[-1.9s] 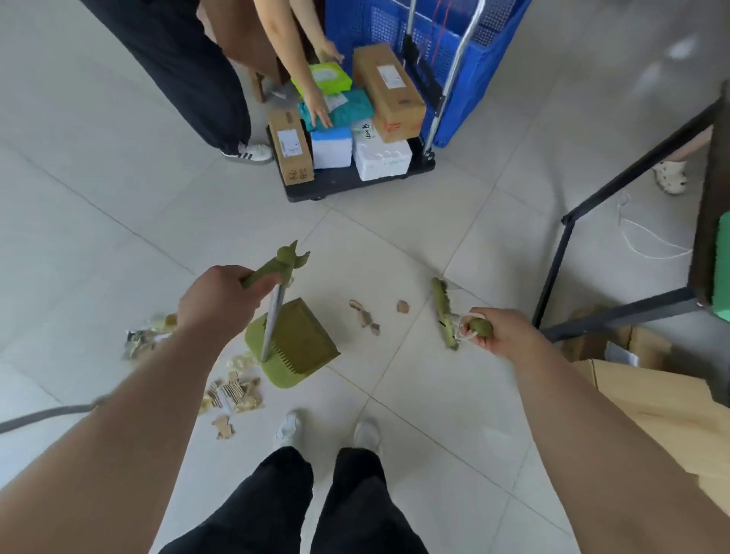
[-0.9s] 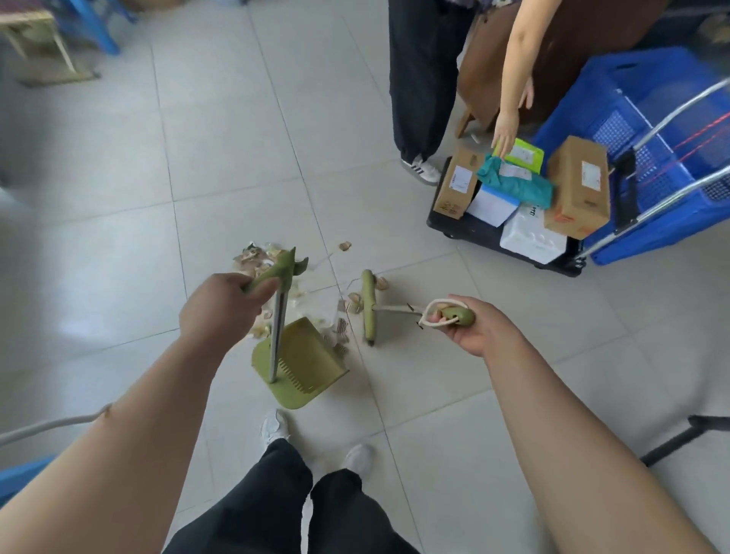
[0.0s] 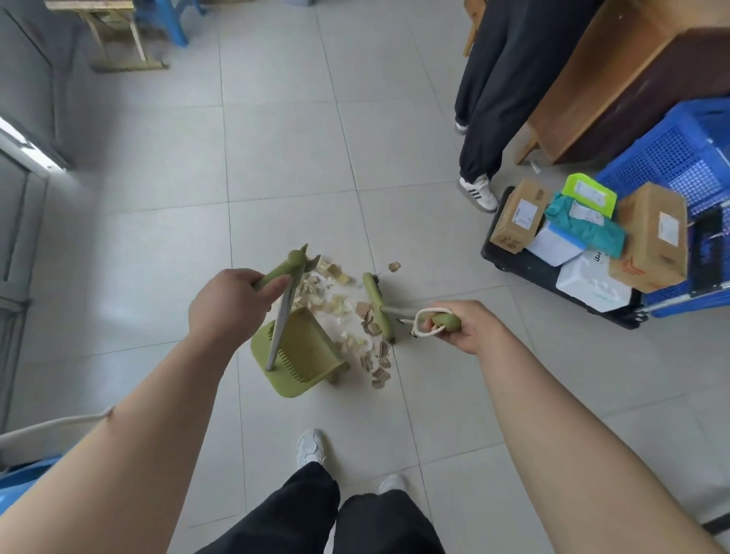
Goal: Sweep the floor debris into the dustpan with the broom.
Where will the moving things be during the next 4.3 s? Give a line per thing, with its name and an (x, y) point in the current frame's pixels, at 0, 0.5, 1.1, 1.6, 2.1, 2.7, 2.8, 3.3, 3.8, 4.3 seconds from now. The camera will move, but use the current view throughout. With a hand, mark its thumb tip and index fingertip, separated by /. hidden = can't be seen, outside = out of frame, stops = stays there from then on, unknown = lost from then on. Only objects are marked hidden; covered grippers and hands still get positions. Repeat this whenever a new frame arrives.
green long-handled dustpan: (294, 348) (294, 310) (286, 306) (267, 316) (259, 369) (232, 511) (223, 540) outside outside outside
green broom with white loop: (398, 313) (418, 261) (367, 243) (322, 219) (332, 265) (355, 348) (351, 352) (263, 438) (300, 449) (367, 422)
pile of cardboard and tape scraps: (346, 314) (338, 285) (335, 273) (322, 286) (327, 315) (326, 403) (325, 417) (310, 476) (332, 444) (381, 440)
left hand: (283, 272)/(268, 304) (253, 249)/(243, 283) (233, 240)/(231, 277) (192, 275)/(198, 313) (186, 312)/(192, 354) (142, 431)/(144, 479) (133, 451)/(134, 501) outside outside (238, 541)/outside
right hand: (427, 319)/(426, 316) (427, 270)/(429, 267) (397, 243)/(393, 236) (348, 240)/(344, 236) (378, 275)/(380, 280) (407, 350)/(406, 356) (405, 360)/(405, 367) (331, 435)/(321, 448) (359, 427)/(351, 442) (427, 403)/(419, 414)

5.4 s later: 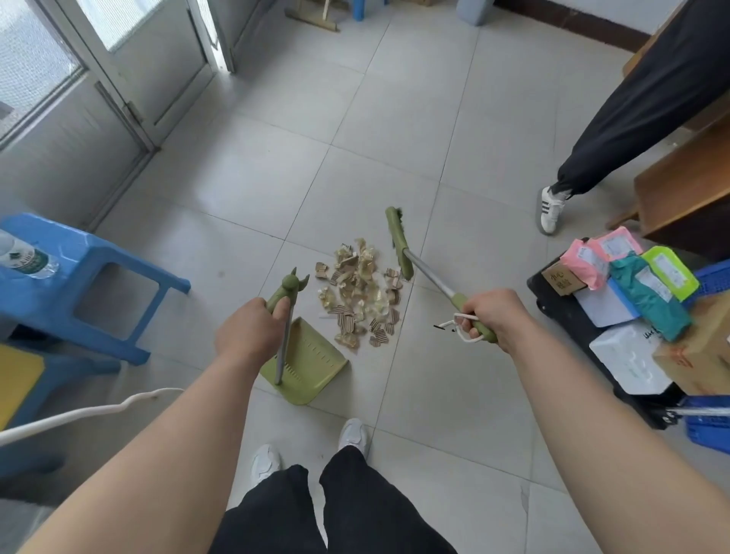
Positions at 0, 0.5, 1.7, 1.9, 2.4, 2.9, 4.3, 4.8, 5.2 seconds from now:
green long-handled dustpan: (300, 359) (325, 331) (353, 287) (360, 287) (359, 304) (346, 309) (283, 289) (285, 285) (268, 286)
green broom with white loop: (424, 268) (430, 256) (412, 246) (421, 264) (425, 289) (452, 282) (398, 315) (345, 313) (330, 298)
pile of cardboard and tape scraps: (362, 294) (362, 294) (379, 267) (383, 277) (385, 300) (373, 300) (314, 288) (305, 286) (280, 280)
left hand: (282, 297)/(267, 325) (295, 292)/(284, 318) (318, 266)/(314, 289) (322, 261)/(320, 281) (329, 271)/(324, 291) (309, 272)/(295, 297) (274, 237)/(255, 260) (280, 238)/(262, 257) (245, 237)/(234, 261)
right hand: (468, 318)/(461, 314) (473, 308)/(467, 304) (458, 271)/(454, 275) (478, 295)/(478, 298) (516, 314)/(501, 315) (493, 309)/(492, 317) (435, 371)/(427, 371) (364, 353)/(364, 356) (371, 331)/(367, 324)

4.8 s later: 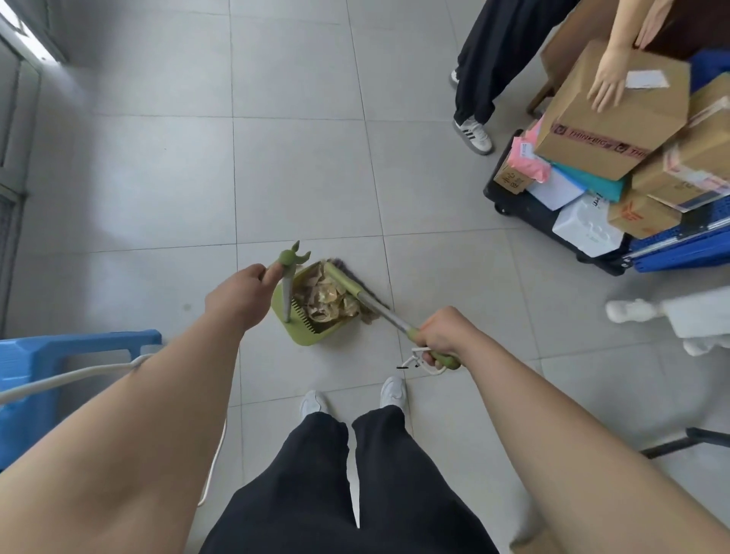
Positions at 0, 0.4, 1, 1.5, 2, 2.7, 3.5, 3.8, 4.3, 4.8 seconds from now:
green long-handled dustpan: (306, 308) (290, 318) (236, 328) (234, 318) (248, 313) (227, 296) (222, 305) (212, 317) (204, 320) (181, 304)
green broom with white loop: (382, 311) (367, 305) (318, 244) (306, 286) (330, 269) (323, 302) (320, 312) (335, 337) (273, 332) (286, 261)
pile of cardboard and tape scraps: (326, 300) (305, 309) (249, 311) (248, 307) (263, 302) (244, 290) (238, 300) (228, 314) (216, 318) (198, 296)
left hand: (279, 263)/(265, 289) (241, 278)/(236, 307) (174, 292)/(176, 332) (177, 295)/(179, 330) (195, 275)/(192, 310) (189, 261)/(168, 292) (197, 274)/(177, 303) (183, 275)/(163, 302) (173, 276)/(152, 304) (125, 263)/(112, 300)
right hand: (420, 341)/(423, 345) (426, 321)/(419, 316) (376, 261)/(373, 251) (360, 304)/(361, 310) (420, 282)/(399, 279) (359, 345)/(355, 350) (373, 376)/(368, 362) (368, 381)/(373, 379) (321, 367)/(320, 366) (327, 304)/(325, 295)

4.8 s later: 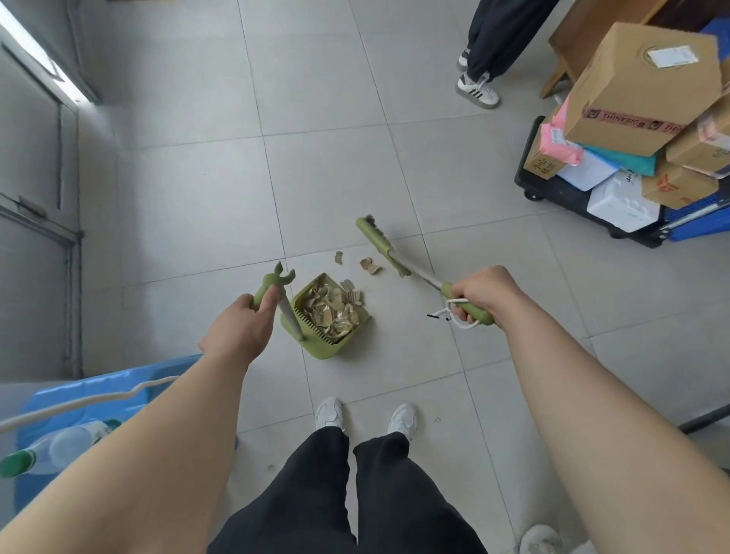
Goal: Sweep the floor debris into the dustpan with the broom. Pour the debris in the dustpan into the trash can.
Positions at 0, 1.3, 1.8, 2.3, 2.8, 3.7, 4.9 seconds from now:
green long-handled dustpan: (319, 318) (309, 306) (306, 310) (305, 296) (312, 215) outside outside
green broom with white loop: (413, 267) (392, 261) (364, 300) (373, 278) (390, 173) outside outside
pile of cardboard and tape scraps: (333, 308) (322, 295) (314, 305) (317, 290) (324, 205) outside outside
left hand: (271, 286)/(259, 321) (259, 282)/(250, 315) (279, 274)/(266, 310) (262, 254)/(247, 304) (243, 150)/(235, 221) outside outside
right hand: (459, 303)/(458, 294) (447, 279)/(440, 278) (411, 314)/(411, 306) (430, 281)/(430, 281) (461, 156)/(457, 156) outside outside

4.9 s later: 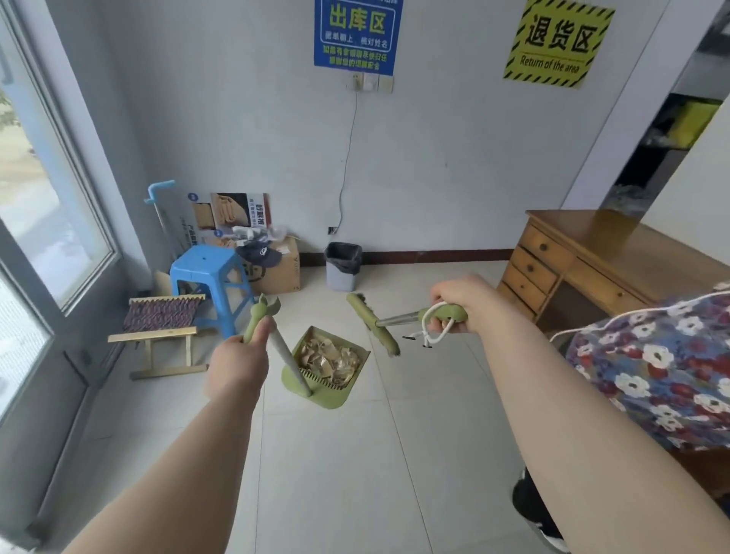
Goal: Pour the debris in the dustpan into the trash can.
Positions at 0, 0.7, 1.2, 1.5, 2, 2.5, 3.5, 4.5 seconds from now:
green long-handled dustpan: (322, 368) (346, 246) (350, 207) (361, 199) (368, 187) (357, 182) (345, 192) (349, 186)
green broom with white loop: (396, 321) (394, 230) (390, 197) (397, 187) (398, 178) (380, 172) (371, 172) (369, 165)
pile of cardboard and tape scraps: (331, 360) (345, 276) (356, 242) (363, 233) (366, 217) (359, 217) (343, 226) (342, 228)
left hand: (267, 312)/(257, 352) (311, 214)/(309, 239) (319, 176)/(316, 197) (327, 173)/(324, 187) (327, 175)/(330, 187) (315, 185)/(325, 184) (310, 205)/(317, 207) (312, 200)/(316, 200)
right hand: (441, 305)/(438, 303) (420, 220)/(419, 218) (412, 192)/(409, 191) (414, 182)/(412, 180) (413, 172)/(412, 170) (397, 166)/(396, 164) (387, 164)/(387, 162) (383, 157)/(383, 156)

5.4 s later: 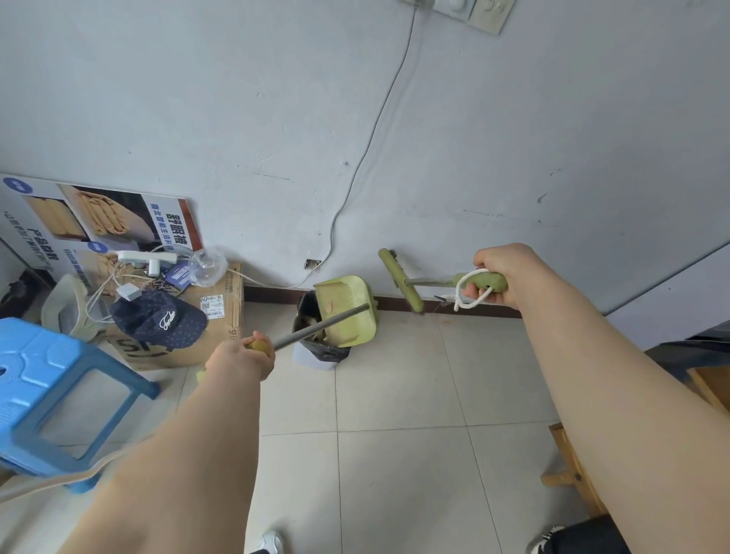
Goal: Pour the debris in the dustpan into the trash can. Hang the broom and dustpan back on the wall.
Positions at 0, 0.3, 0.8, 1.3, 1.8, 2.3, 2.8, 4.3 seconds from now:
green long-handled dustpan: (342, 312) (353, 301) (364, 320) (414, 295) (477, 279) (518, 249) (530, 198) (566, 166)
green broom with white loop: (427, 283) (424, 290) (460, 298) (514, 271) (573, 228) (590, 199) (616, 133) (617, 118)
left hand: (243, 340)/(247, 332) (238, 325)/(245, 315) (277, 226)/(289, 246) (447, 212)/(451, 218) (522, 184)/(507, 200) (559, 179)/(541, 183) (603, 152)/(555, 142) (599, 139)/(577, 141)
right hand: (479, 272)/(479, 266) (477, 276)/(479, 273) (514, 286)/(513, 280) (586, 219)/(578, 218) (629, 144)/(625, 147) (653, 95)/(640, 112) (690, 26)/(686, 39) (705, 26)/(712, 20)

